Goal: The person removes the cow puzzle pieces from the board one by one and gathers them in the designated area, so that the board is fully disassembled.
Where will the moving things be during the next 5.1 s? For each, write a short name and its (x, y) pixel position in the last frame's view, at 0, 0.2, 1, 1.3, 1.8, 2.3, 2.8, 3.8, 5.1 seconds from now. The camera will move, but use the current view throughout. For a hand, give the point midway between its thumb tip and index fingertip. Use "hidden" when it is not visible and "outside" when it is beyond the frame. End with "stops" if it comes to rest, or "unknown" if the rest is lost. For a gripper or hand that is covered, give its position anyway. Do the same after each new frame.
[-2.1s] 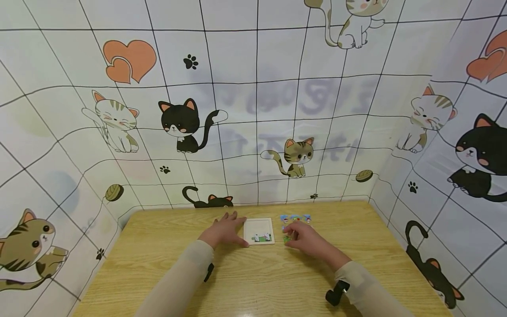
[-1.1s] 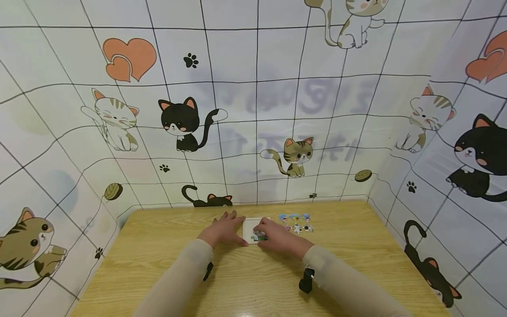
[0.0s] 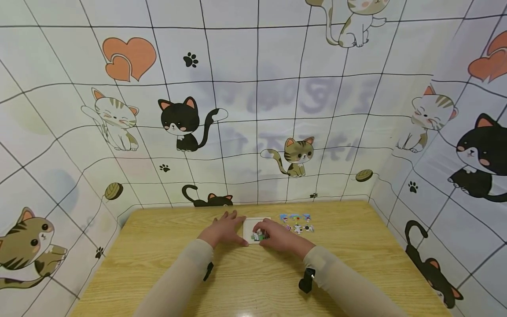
green and white puzzle piece: (258, 237) (259, 236) (262, 232) (265, 231) (271, 230) (283, 229) (292, 231) (301, 234) (299, 240)
right hand: (259, 239) (260, 239) (262, 234) (266, 232) (272, 231) (282, 231) (292, 232) (301, 235) (302, 241)

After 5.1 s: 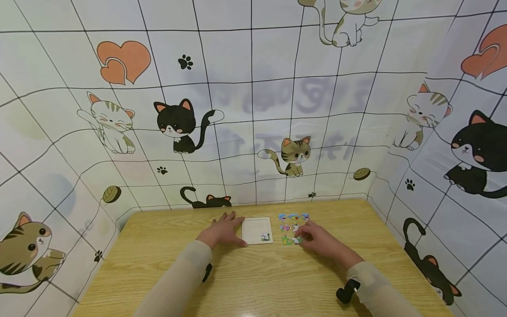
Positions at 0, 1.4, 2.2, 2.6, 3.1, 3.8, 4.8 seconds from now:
right hand: (300, 241) (297, 237) (268, 237) (266, 239) (267, 240) (267, 239) (270, 231)

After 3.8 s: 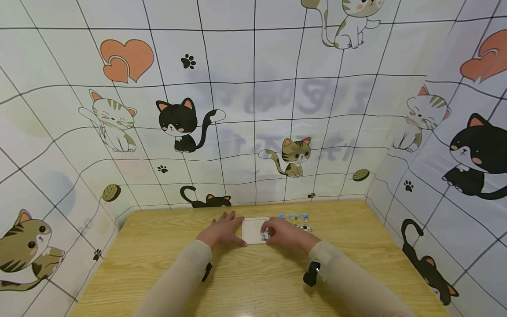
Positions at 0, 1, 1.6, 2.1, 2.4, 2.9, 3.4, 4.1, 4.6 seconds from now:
white, black and green corner puzzle piece: (265, 235) (270, 229) (279, 227) (290, 228) (296, 230) (305, 232) (309, 237) stops
right hand: (267, 239) (270, 231) (278, 230) (291, 231) (297, 232) (306, 235) (309, 240) stops

